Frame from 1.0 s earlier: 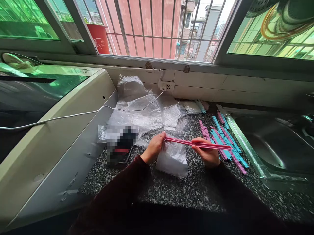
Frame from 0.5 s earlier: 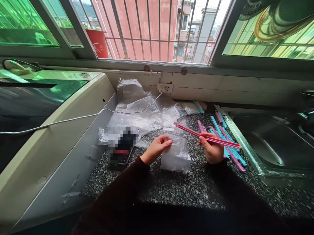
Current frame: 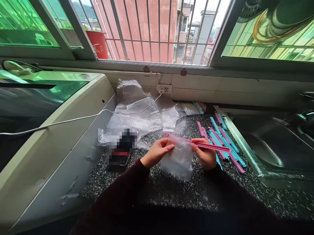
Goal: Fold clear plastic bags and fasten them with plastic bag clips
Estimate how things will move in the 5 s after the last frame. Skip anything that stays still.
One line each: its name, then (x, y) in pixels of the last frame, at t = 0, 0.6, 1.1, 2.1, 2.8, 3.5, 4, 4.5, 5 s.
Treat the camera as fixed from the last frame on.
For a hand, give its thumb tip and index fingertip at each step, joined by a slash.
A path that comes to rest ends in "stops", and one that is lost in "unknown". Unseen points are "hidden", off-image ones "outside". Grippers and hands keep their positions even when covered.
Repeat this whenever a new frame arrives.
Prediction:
pink bag clip: (197, 144) (195, 146) (194, 144) (196, 149) (191, 144) (179, 143) (180, 145) (182, 142) (179, 144)
left hand: (175, 146)/(176, 145) (173, 141)/(174, 141) (172, 141)/(171, 142) (172, 141)/(170, 145) (169, 139)/(165, 143) (171, 141)/(168, 144) (175, 143)/(172, 147) (176, 144)/(173, 144) (174, 141)/(171, 143)
right hand: (191, 143)/(192, 141) (189, 147)/(189, 144) (191, 145)/(190, 141) (187, 147)/(187, 147) (192, 147)/(192, 141) (190, 148)/(191, 143) (189, 145)/(189, 146) (193, 142)/(192, 143) (186, 148)/(187, 147)

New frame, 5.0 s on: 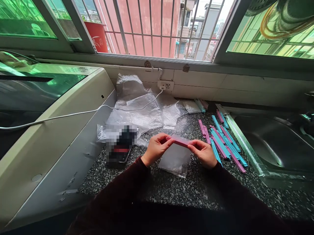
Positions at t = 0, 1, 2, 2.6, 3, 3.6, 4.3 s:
pink bag clip: (181, 142) (191, 133) (178, 138) (180, 144) (188, 135) (196, 109) (202, 101)
clear plastic bag: (176, 158) (187, 149) (175, 151) (172, 160) (181, 147) (189, 119) (193, 105)
left hand: (175, 139)/(172, 141) (180, 156)/(178, 162) (172, 137)/(168, 139) (176, 143)/(175, 141) (176, 147)/(173, 148) (181, 118)/(180, 117) (171, 96)/(171, 97)
right hand: (187, 146)/(188, 145) (200, 139)/(199, 141) (186, 147)/(187, 143) (186, 147)/(187, 148) (194, 141)/(195, 141) (200, 116)/(201, 116) (202, 104)/(206, 103)

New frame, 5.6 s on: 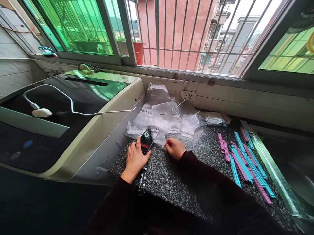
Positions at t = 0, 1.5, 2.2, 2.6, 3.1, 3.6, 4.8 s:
clear plastic bag: hidden (199, 152) (223, 134) (190, 159) (180, 171) (184, 199) (190, 179)
left hand: (148, 150)/(138, 137) (201, 141)/(203, 134) (210, 118)/(207, 120) (161, 188)/(166, 189) (150, 199)/(153, 202) (150, 207)/(153, 209) (181, 140)/(181, 141)
right hand: (165, 144)/(166, 146) (246, 165)/(245, 169) (297, 158)/(301, 157) (231, 208)/(223, 206) (222, 232)/outside (203, 180)/(198, 173) (214, 148)/(213, 149)

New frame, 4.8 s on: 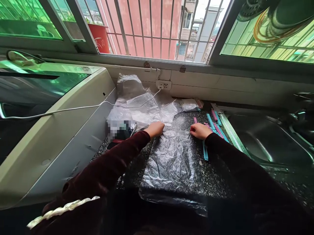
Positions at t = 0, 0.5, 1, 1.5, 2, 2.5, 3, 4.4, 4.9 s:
clear plastic bag: (173, 163) (168, 141) (165, 145) (164, 152) (169, 161) (173, 171) (176, 167) (170, 150) (169, 145)
left hand: (160, 130)/(161, 130) (156, 113)/(157, 114) (148, 134)/(148, 136) (149, 149)/(149, 152) (153, 179)/(151, 181) (145, 160)/(147, 152) (151, 155)/(151, 155) (151, 135)/(152, 135) (155, 137)/(153, 137)
right hand: (191, 132)/(191, 133) (193, 118)/(192, 119) (180, 138)/(181, 131) (178, 140)/(177, 135) (193, 162)/(191, 164) (196, 176)/(195, 176) (192, 146)/(189, 142) (169, 137)/(170, 135) (175, 135)/(179, 135)

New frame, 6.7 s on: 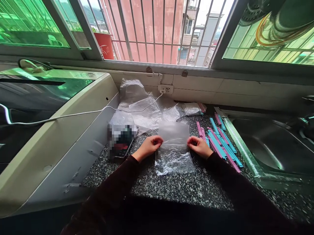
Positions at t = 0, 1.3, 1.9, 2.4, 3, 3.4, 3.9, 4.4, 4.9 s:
clear plastic bag: (174, 148) (174, 159) (174, 158) (173, 158) (170, 152) (173, 144) (176, 143) (177, 142) (175, 145)
left hand: (162, 143)/(163, 144) (154, 146)/(162, 145) (162, 147)/(162, 148) (170, 149)/(170, 142) (170, 144)/(167, 146) (169, 137)/(164, 141) (167, 139)/(166, 132) (164, 137)/(166, 138) (165, 138)/(167, 140)
right hand: (186, 144)/(187, 144) (190, 150)/(192, 153) (187, 144)/(187, 142) (183, 147)/(185, 146) (183, 142)/(185, 144) (182, 147)/(180, 146) (184, 141)/(187, 144) (189, 138)/(192, 142) (182, 144)/(182, 144)

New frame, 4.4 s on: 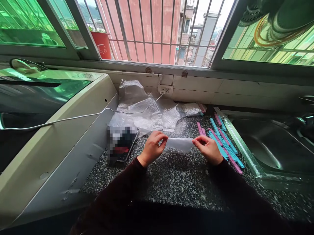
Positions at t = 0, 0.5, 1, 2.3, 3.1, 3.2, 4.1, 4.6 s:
clear plastic bag: (179, 144) (177, 147) (176, 149) (179, 155) (171, 147) (171, 146) (171, 148) (170, 153)
blue bag clip: (209, 144) (209, 144) (209, 144) (209, 144) (209, 144) (208, 143) (203, 130) (175, 139)
left hand: (166, 139)/(168, 140) (168, 141)/(169, 142) (171, 143)/(171, 140) (180, 152)/(177, 154) (173, 141)/(173, 144) (171, 140)/(171, 142) (172, 141)/(172, 142) (172, 144)/(173, 145)
right hand: (191, 140)/(194, 144) (184, 147)/(185, 146) (182, 148)/(184, 152) (185, 145)/(186, 148) (179, 153)/(180, 155) (190, 145)/(190, 146) (210, 141)/(209, 142) (187, 143)/(187, 153)

